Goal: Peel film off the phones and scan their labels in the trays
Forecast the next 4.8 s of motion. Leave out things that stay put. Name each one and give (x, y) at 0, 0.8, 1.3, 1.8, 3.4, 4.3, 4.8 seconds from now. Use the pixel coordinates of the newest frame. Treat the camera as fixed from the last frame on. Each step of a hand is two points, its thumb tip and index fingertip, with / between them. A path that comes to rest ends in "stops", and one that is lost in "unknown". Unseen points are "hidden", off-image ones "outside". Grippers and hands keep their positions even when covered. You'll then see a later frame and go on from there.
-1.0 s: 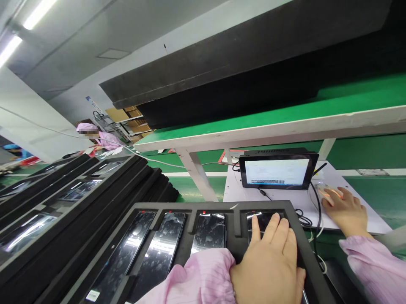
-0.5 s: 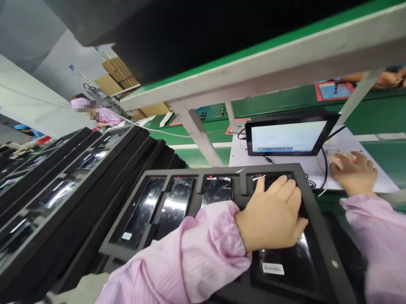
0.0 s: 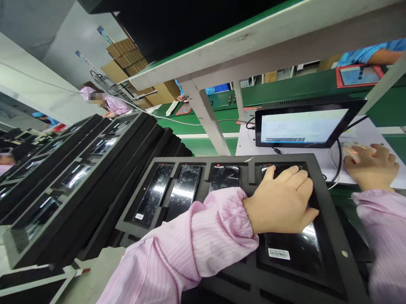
right hand: (349, 152)/(353, 149) (349, 150)/(356, 147) (351, 151)/(358, 146) (352, 150)/(355, 143) (347, 148)/(350, 142) (347, 149)/(356, 141) (347, 150)/(352, 144)

